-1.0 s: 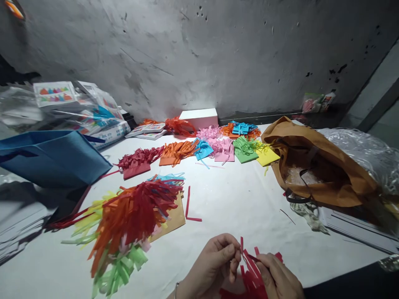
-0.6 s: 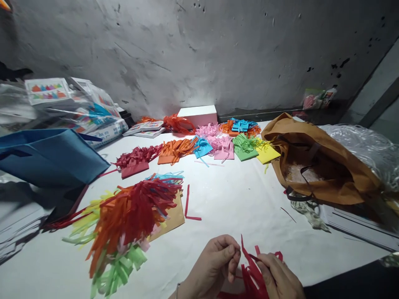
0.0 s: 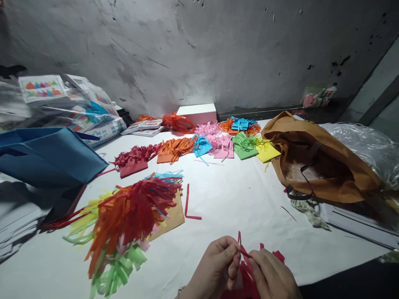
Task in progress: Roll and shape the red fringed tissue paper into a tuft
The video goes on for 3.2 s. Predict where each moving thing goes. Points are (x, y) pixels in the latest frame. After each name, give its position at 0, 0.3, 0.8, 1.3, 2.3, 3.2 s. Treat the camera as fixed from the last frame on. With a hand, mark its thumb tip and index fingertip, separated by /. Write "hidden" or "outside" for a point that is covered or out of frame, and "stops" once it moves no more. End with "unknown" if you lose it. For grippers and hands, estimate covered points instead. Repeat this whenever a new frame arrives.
red fringed tissue paper tuft: (248, 277) (245, 278) (245, 277) (248, 279) (237, 272) (202, 179)
left hand: (240, 244)/(238, 253) (237, 244)/(238, 254) (243, 253)/(244, 266) (245, 263)/(246, 270) (225, 246)/(229, 254) (264, 224)/(275, 221)
right hand: (256, 269)/(247, 258) (254, 270)/(245, 261) (253, 266)/(252, 279) (250, 268)/(247, 280) unknown

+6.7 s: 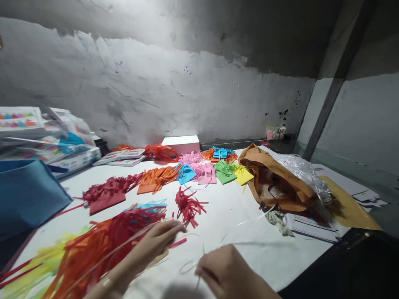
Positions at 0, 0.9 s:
thin white ribbon: (203, 252) (215, 223)
left hand: (194, 226)/(193, 237) (206, 209)/(214, 222)
right hand: (202, 263)/(208, 272) (224, 229)/(232, 240)

